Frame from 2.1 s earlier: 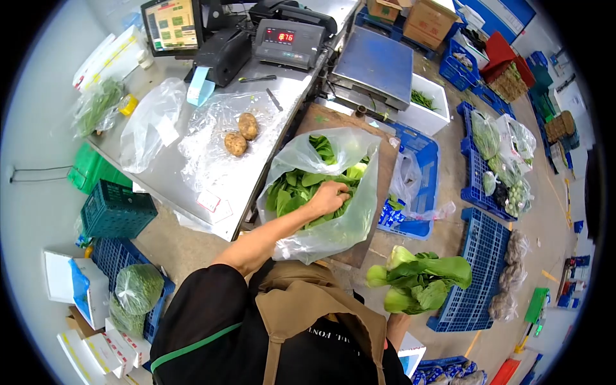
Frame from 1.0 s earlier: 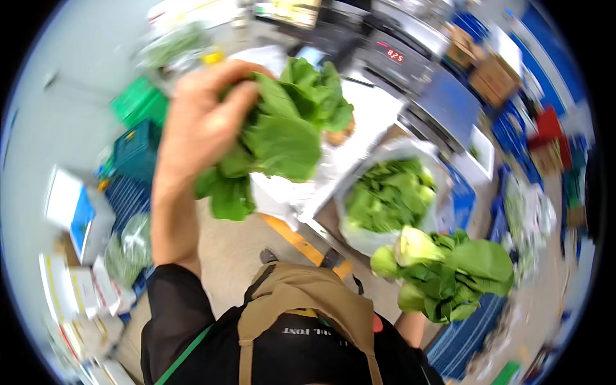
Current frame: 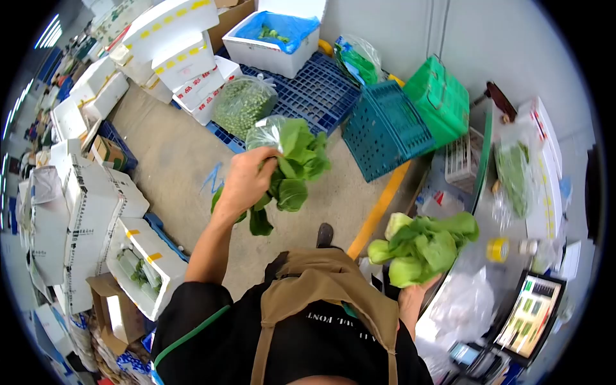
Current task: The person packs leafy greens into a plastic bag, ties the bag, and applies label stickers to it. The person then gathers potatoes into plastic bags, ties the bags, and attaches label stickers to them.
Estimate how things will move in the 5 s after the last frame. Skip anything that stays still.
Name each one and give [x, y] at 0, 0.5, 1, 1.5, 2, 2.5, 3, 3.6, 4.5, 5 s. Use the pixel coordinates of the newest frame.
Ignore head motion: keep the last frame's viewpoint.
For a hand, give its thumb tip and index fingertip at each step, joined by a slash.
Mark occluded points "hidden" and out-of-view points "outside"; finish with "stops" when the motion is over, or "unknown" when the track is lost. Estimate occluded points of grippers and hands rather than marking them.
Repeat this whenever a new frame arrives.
bok choy bunch with pale stems: hidden [345, 62] [296, 7] [275, 10] [275, 14] hidden hidden hidden hidden hidden
loose bunch of bok choy leaves: [287, 171] [237, 83] [254, 19] outside hidden hidden hidden hidden hidden hidden
left hand: [272, 159]/[278, 153] [229, 75]/[231, 73] [251, 20]/[252, 19] [275, 1]/[276, 0] [263, 28]/[258, 27] [301, 124]/[297, 126] [374, 230]/[372, 234] [334, 373]/[333, 373] outside outside

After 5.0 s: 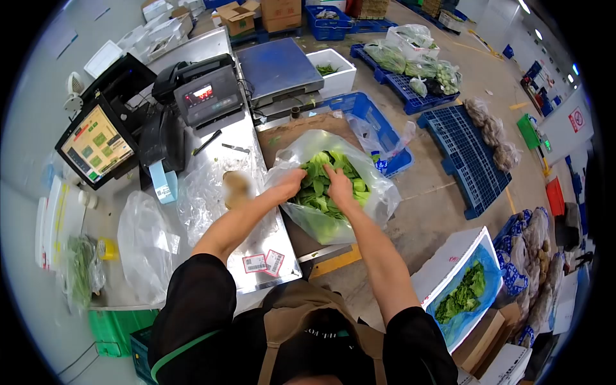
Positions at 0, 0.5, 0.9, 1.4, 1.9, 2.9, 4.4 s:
small bok choy bunch: [316, 179] [354, 166] [369, 288] [322, 327] [282, 346] [316, 349] [316, 342]
broad-leaved bok choy bunch: hidden hidden hidden hidden [339, 185] [348, 194] [348, 182]
left hand: [297, 183]/[306, 174] [315, 161]/[328, 156] [355, 276]/[377, 218] [303, 326]/[307, 307] [272, 355]/[265, 340] [305, 361]/[297, 348] [306, 355]/[297, 340]
right hand: [334, 188]/[326, 167] [389, 166]/[383, 147] [394, 242]/[389, 231] [329, 320]/[310, 317] [340, 202]/[320, 181] [347, 181]/[342, 173] [363, 159]/[360, 150]

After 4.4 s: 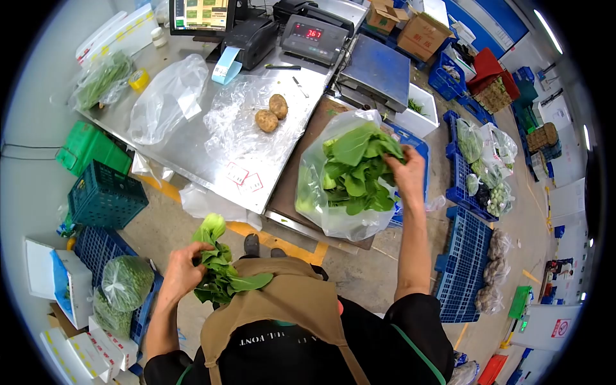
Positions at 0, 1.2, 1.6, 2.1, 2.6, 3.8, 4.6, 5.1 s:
small bok choy bunch: [221, 266] [160, 274] [98, 278] [69, 281] [61, 285] hidden hidden hidden
broad-leaved bok choy bunch: [362, 167] [208, 226] [111, 213] [70, 211] [52, 231] [51, 285] hidden hidden
white foam box lid: [39, 269] [39, 269] [39, 269] [39, 269] [39, 269] [34, 275] [52, 293] [57, 295]
left hand: [202, 268]/[209, 249] [149, 272]/[149, 255] [94, 282]/[91, 271] [69, 288]/[66, 283] [60, 291]/[59, 289] [73, 279]/[77, 279] [69, 278]/[72, 278] [78, 271]/[81, 272]
right hand: [388, 157]/[391, 150] [190, 211]/[189, 196] [90, 202]/[91, 194] [53, 206]/[52, 203] [37, 229]/[37, 227] [29, 257]/[25, 255] [64, 284]/[61, 286] [64, 267]/[64, 266]

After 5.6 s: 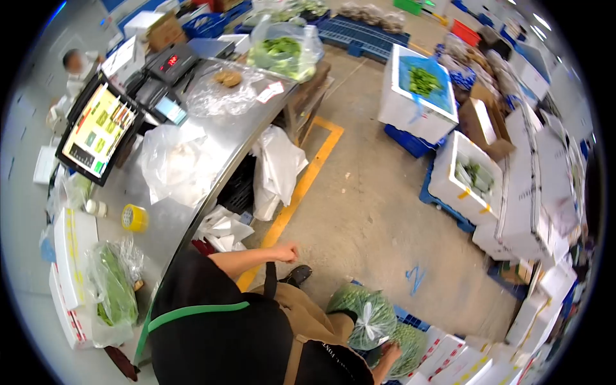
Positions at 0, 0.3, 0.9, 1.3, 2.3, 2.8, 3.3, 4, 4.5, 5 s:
red-bordered label sticker: [275, 89] [275, 89] [275, 89] [275, 89] [269, 67] [274, 60] [284, 49] [286, 42] [290, 30] [287, 28]
white sticker backing paper: hidden hidden hidden hidden hidden hidden hidden hidden [285, 23] [250, 13]
left hand: [296, 261]/[295, 262] [293, 229]/[291, 231] [269, 104]/[267, 107] [260, 89]/[256, 91] [258, 58]/[260, 61] [262, 53]/[265, 55] [274, 41]/[276, 44] [283, 32]/[284, 34] [282, 25]/[282, 25] [252, 13]/[246, 12]
right hand: [395, 342]/[389, 342] [387, 266]/[384, 266] [361, 91]/[366, 100] [298, 60]/[298, 61] [266, 55]/[262, 56] [271, 47]/[268, 49] [281, 38]/[279, 39] [287, 27]/[286, 27] [295, 16]/[295, 17] [290, 24]/[288, 22]

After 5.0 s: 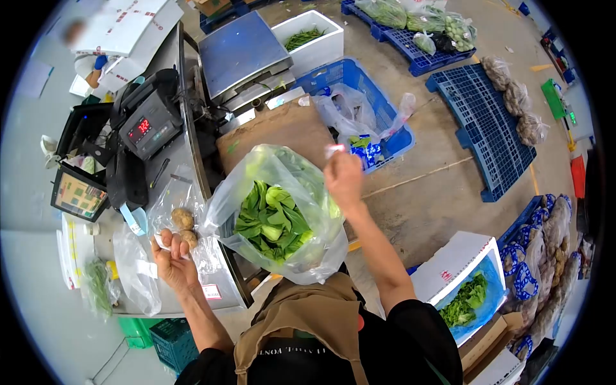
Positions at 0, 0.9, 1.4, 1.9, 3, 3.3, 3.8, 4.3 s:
clear plastic bag of bok choy: [277, 214] [288, 217] [273, 219] [269, 236] [277, 225] [272, 231] [296, 215] [484, 179]
red-bordered label sticker: [334, 151] hidden hidden hidden hidden [289, 188] [316, 173] [479, 142]
left hand: [166, 247]/[158, 236] [266, 243]/[273, 246] [268, 250]/[273, 248] [243, 264]/[246, 256] [224, 182]/[230, 180] [250, 225]/[256, 225] [235, 197]/[233, 205] [469, 142]/[465, 158]
right hand: [331, 168]/[330, 160] [298, 267]/[306, 273] [269, 271]/[264, 250] [220, 243]/[216, 213] [303, 263]/[300, 262] [256, 232]/[252, 202] [301, 261]/[310, 252] [500, 194]/[489, 175]

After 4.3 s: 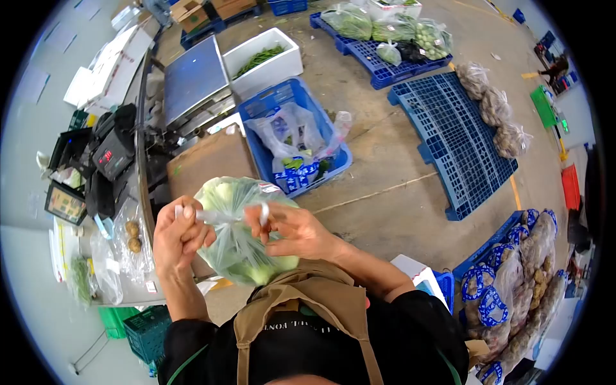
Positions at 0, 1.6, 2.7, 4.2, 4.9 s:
clear plastic bag of bok choy: [245, 231] [371, 4] [364, 20] hidden hidden
red-bordered label sticker: [269, 188] [383, 13] hidden hidden hidden
left hand: [190, 203]/[200, 214] [326, 104]/[324, 111] [364, 64]/[366, 70] [356, 250]/[354, 248] [201, 297]/[201, 308]
right hand: [264, 249]/[256, 227] [367, 7]/[366, 9] [380, 24]/[381, 24] [315, 160]/[318, 155] [266, 203]/[274, 197]

